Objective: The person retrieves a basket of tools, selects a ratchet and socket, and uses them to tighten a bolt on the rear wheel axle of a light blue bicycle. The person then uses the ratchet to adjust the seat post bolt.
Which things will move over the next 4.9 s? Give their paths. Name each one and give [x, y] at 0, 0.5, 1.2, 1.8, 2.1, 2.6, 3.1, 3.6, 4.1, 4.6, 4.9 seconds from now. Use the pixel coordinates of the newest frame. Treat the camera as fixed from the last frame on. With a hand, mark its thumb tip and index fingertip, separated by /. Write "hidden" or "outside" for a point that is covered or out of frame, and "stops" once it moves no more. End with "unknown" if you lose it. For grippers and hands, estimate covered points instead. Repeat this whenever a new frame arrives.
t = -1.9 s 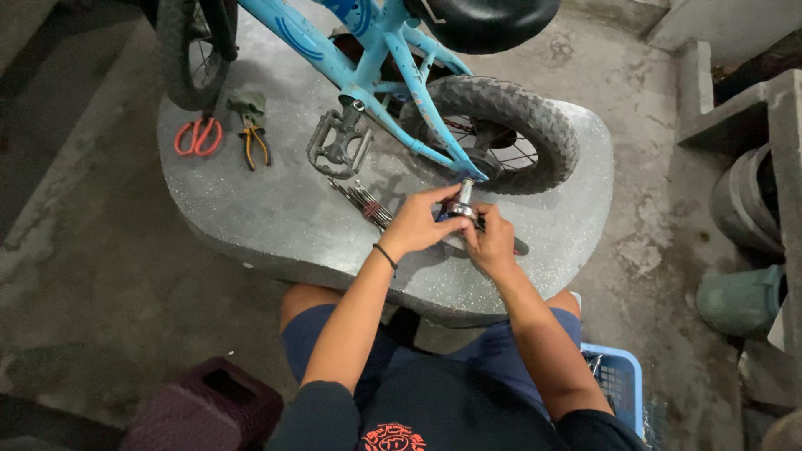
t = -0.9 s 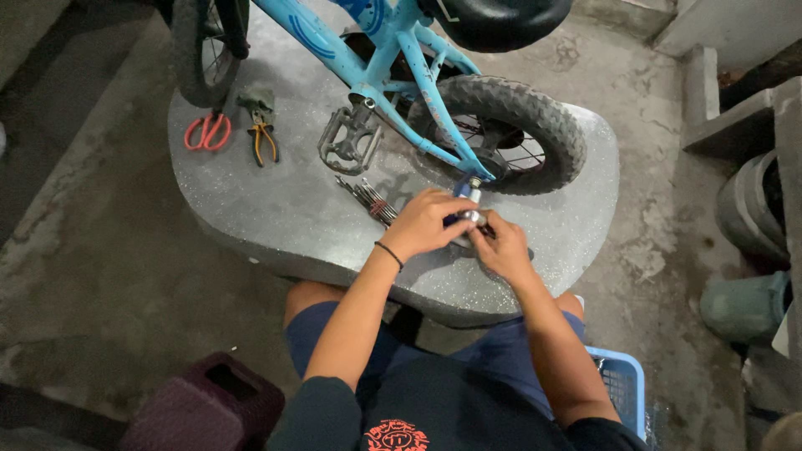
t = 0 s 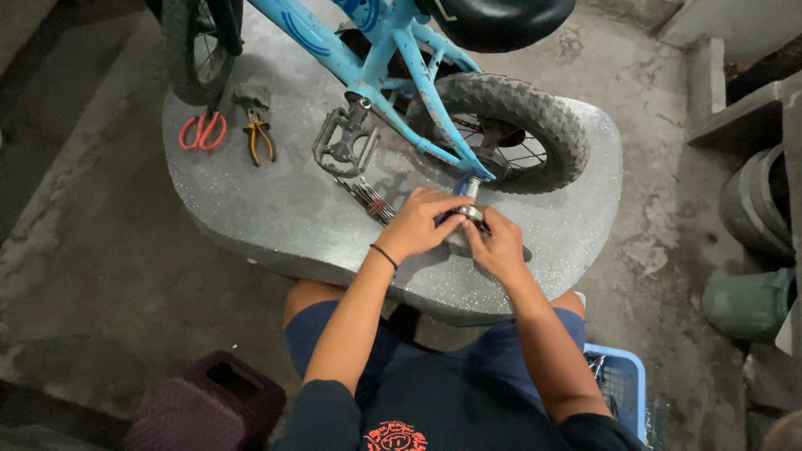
chrome ratchet wrench with black and red handle: [497, 233] [519, 231] [521, 230] [517, 197] [525, 236] [533, 208] [537, 222] [540, 236] [504, 194] [514, 236] [529, 215]
right hand: [467, 223]/[475, 219] [474, 224]/[484, 213] [514, 238]/[526, 225] [510, 189]/[530, 180] [544, 248]/[562, 233] [571, 209]/[609, 193] [590, 217]/[613, 208] [595, 244]/[608, 240] [514, 194]/[541, 167] [535, 257]/[541, 239] [560, 229]/[598, 205]

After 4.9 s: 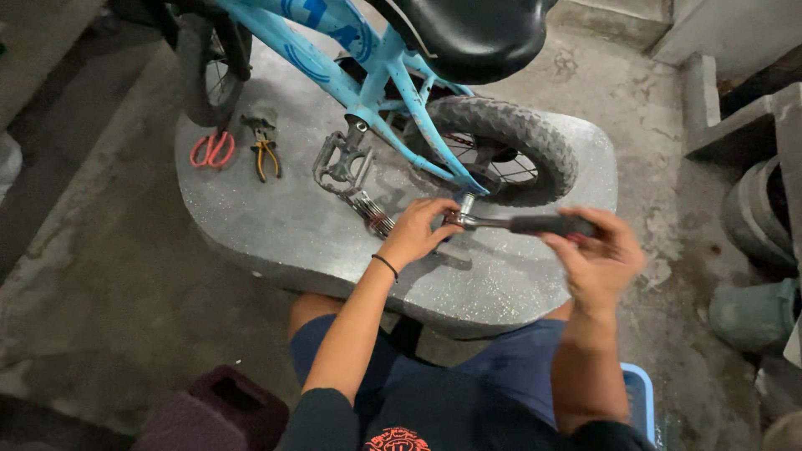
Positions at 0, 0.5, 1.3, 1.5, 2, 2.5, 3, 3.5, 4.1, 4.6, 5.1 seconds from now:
chrome ratchet wrench with black and red handle: [516, 224] [528, 239] [456, 199] [509, 230] [519, 245] [477, 200] [498, 250] [509, 223] [513, 251] [521, 240] [478, 231]
right hand: [545, 236]/[580, 213] [576, 251]/[585, 239] [448, 208]/[466, 176] [542, 231]/[566, 220] [551, 259]/[564, 250] [469, 206]/[488, 173] [527, 269]/[528, 258] [517, 229]/[549, 200] [540, 273]/[549, 260] [554, 257]/[587, 238] [475, 237]/[497, 214]

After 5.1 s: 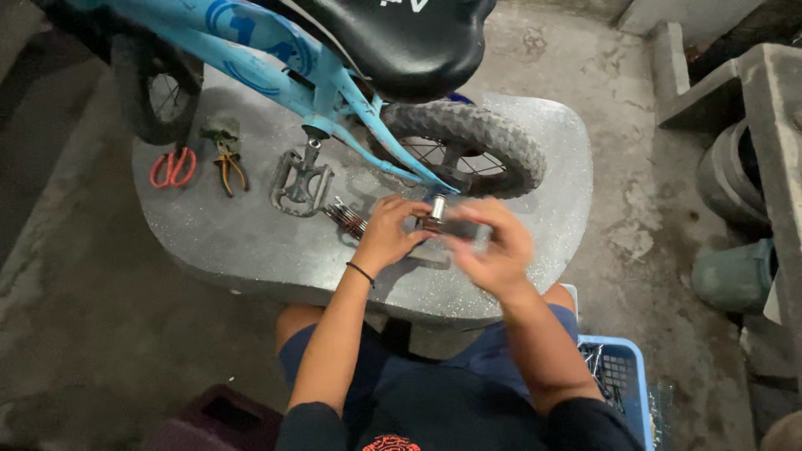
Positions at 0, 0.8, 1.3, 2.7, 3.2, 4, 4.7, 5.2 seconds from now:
chrome ratchet wrench with black and red handle: [456, 228] [494, 232] [506, 241] [488, 249] [481, 230] [511, 218] [547, 204] [535, 216]
left hand: [431, 236]/[426, 210] [437, 236]/[429, 211] [437, 237]/[431, 211] [439, 233]/[431, 214] [430, 225]/[422, 213] [429, 247]/[416, 237] [429, 237]/[416, 224] [431, 241]/[409, 223]
right hand: [451, 237]/[470, 211] [539, 234]/[565, 226] [555, 235]/[563, 236] [520, 257]/[518, 253] [506, 230]/[505, 230] [507, 177]/[510, 173] [566, 161]/[556, 139] [576, 205]/[566, 188]

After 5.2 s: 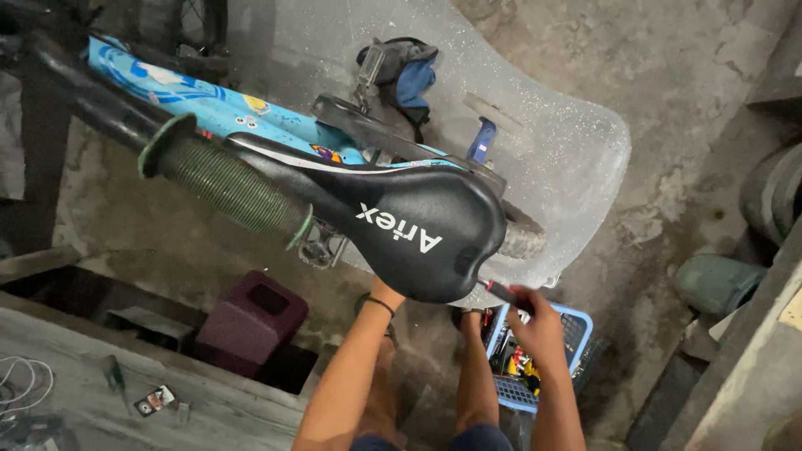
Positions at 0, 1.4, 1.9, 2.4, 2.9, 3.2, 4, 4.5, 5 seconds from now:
chrome ratchet wrench with black and red handle: [490, 287] [488, 272] [469, 308] [486, 295] [488, 294] [431, 315] [489, 276] [421, 314] [489, 291]
right hand: [509, 308]/[514, 287] [490, 270]/[485, 260] [471, 332]/[480, 306] [505, 317]/[504, 298] [496, 306]/[509, 298] [407, 323]/[425, 302] [477, 278]/[485, 271] [399, 332]/[412, 301] [507, 310]/[506, 288]

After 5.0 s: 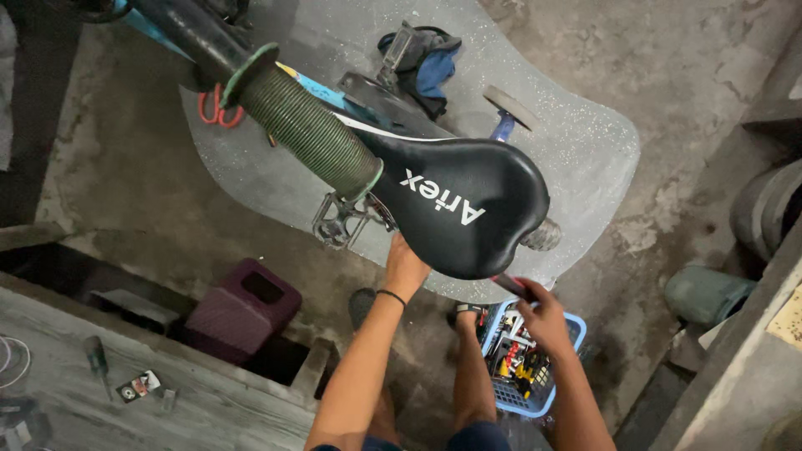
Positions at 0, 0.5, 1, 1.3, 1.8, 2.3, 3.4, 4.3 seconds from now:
chrome ratchet wrench with black and red handle: [504, 281] [501, 287] [457, 297] [503, 287] [504, 281] [452, 301] [486, 292] [479, 250]
right hand: [519, 301]/[519, 280] [506, 304]/[523, 291] [440, 305]/[454, 286] [520, 304]/[528, 289] [495, 286]/[510, 275] [442, 301]/[451, 288] [487, 321]/[506, 296] [477, 251]/[491, 241]

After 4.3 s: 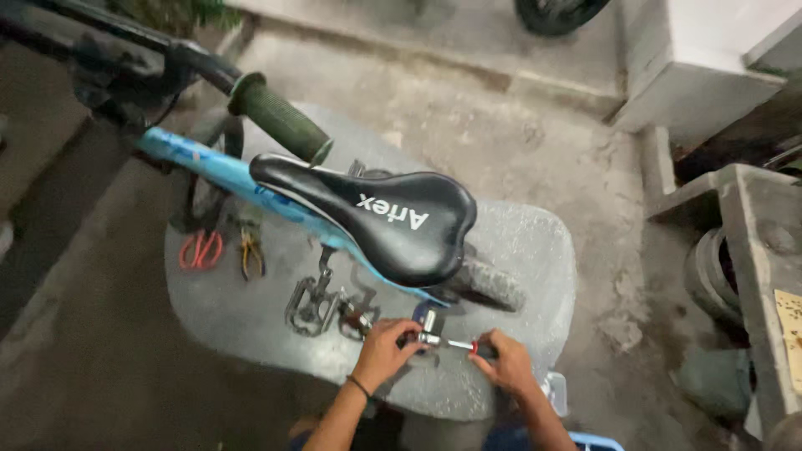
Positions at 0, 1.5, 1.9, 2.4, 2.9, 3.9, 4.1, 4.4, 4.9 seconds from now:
chrome ratchet wrench with black and red handle: [470, 347] [491, 354] [490, 354] [455, 351] [477, 353] [493, 359] [479, 353] [493, 364] [460, 351]
left hand: [427, 347]/[418, 331] [432, 342]/[429, 326] [432, 343]/[427, 326] [431, 347]/[428, 325] [435, 351]/[430, 330] [436, 352]/[432, 328] [438, 353]/[435, 330] [437, 350]/[432, 328] [432, 345]/[429, 322]
right hand: [471, 357]/[482, 342] [508, 365]/[524, 360] [506, 364]/[522, 354] [449, 372]/[468, 352] [496, 359]/[504, 350] [526, 362]/[535, 360] [503, 355]/[508, 348] [525, 373]/[552, 370] [452, 370]/[469, 360]

